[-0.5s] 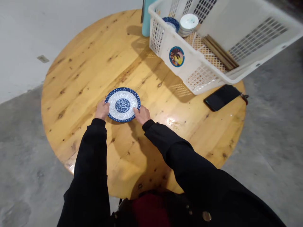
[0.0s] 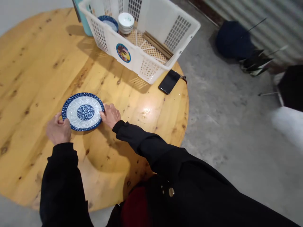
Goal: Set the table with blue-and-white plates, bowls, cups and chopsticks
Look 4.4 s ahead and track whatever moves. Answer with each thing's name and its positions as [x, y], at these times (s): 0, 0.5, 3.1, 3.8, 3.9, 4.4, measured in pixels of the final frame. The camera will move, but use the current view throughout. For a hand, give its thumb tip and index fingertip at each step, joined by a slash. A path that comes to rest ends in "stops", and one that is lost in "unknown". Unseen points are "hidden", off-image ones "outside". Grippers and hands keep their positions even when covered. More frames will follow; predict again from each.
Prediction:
blue-and-white plate: [84, 112] [84, 103] [147, 131] stops
left hand: [66, 121]/[62, 114] [64, 114]/[57, 104] [136, 139]/[135, 135] [136, 140]/[135, 136] unknown
right hand: [99, 112]/[102, 107] [109, 108]/[110, 98] [161, 136]/[158, 136] [162, 138]/[158, 136] [162, 138]/[159, 137] [179, 152]/[176, 149]

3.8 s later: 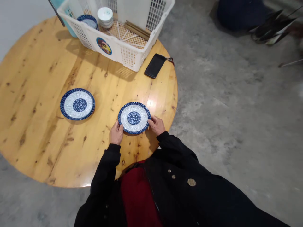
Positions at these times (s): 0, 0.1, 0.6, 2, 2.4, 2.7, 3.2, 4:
right hand: [148, 120]/[146, 120] [148, 121]/[147, 120] [165, 131]/[165, 130] [158, 171]/[155, 167] [119, 192]/[117, 189] [118, 192]/[116, 190] [130, 141]/[130, 144] [131, 130]/[131, 129]

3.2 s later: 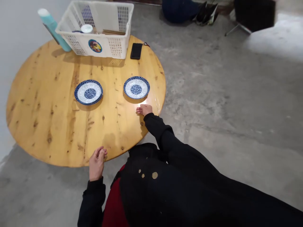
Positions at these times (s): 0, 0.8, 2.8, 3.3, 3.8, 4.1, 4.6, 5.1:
blue-and-white plate: [89, 92] [89, 92] [89, 92] [91, 113] [95, 129] [95, 129] [96, 129] [97, 127]
left hand: [104, 148]/[104, 148] [103, 128]/[103, 130] [79, 101]/[77, 97] [78, 118]/[76, 112] [82, 131]/[83, 125] [82, 132]/[83, 126] [83, 131]/[85, 125] [84, 130]/[86, 125]
right hand: [139, 105]/[140, 107] [137, 99]/[136, 97] [101, 93]/[101, 92] [105, 119]/[106, 119] [106, 135]/[107, 135] stops

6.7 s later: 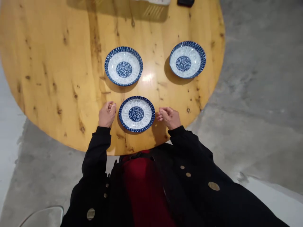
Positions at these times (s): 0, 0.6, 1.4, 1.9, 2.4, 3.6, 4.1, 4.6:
blue-and-white plate: [124, 66] [124, 66] [124, 66] [120, 70] [116, 77] [144, 173] [125, 181] [76, 195]
left hand: [114, 105]/[114, 103] [120, 108]/[121, 106] [107, 76]/[105, 75] [106, 77]/[104, 75] [99, 83]/[102, 85] [128, 179]/[127, 170] [108, 189]/[109, 178] [57, 199]/[64, 191]
right hand: [157, 109]/[158, 112] [152, 113]/[150, 113] [140, 75]/[140, 74] [138, 74]/[139, 75] [140, 83]/[144, 80] [160, 167]/[155, 158] [143, 173]/[139, 167] [99, 190]/[96, 181]

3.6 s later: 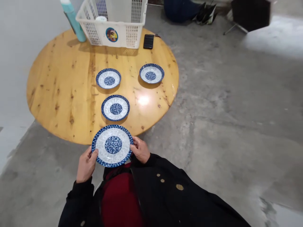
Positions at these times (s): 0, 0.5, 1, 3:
blue-and-white plate: [113, 146] [96, 151] [55, 164] [72, 100]
left hand: [98, 150]/[100, 148] [79, 157]/[83, 154] [34, 168]/[42, 167] unknown
right hand: [130, 146]/[127, 140] [115, 152]/[112, 147] [73, 168]/[73, 160] [74, 109]/[79, 107]

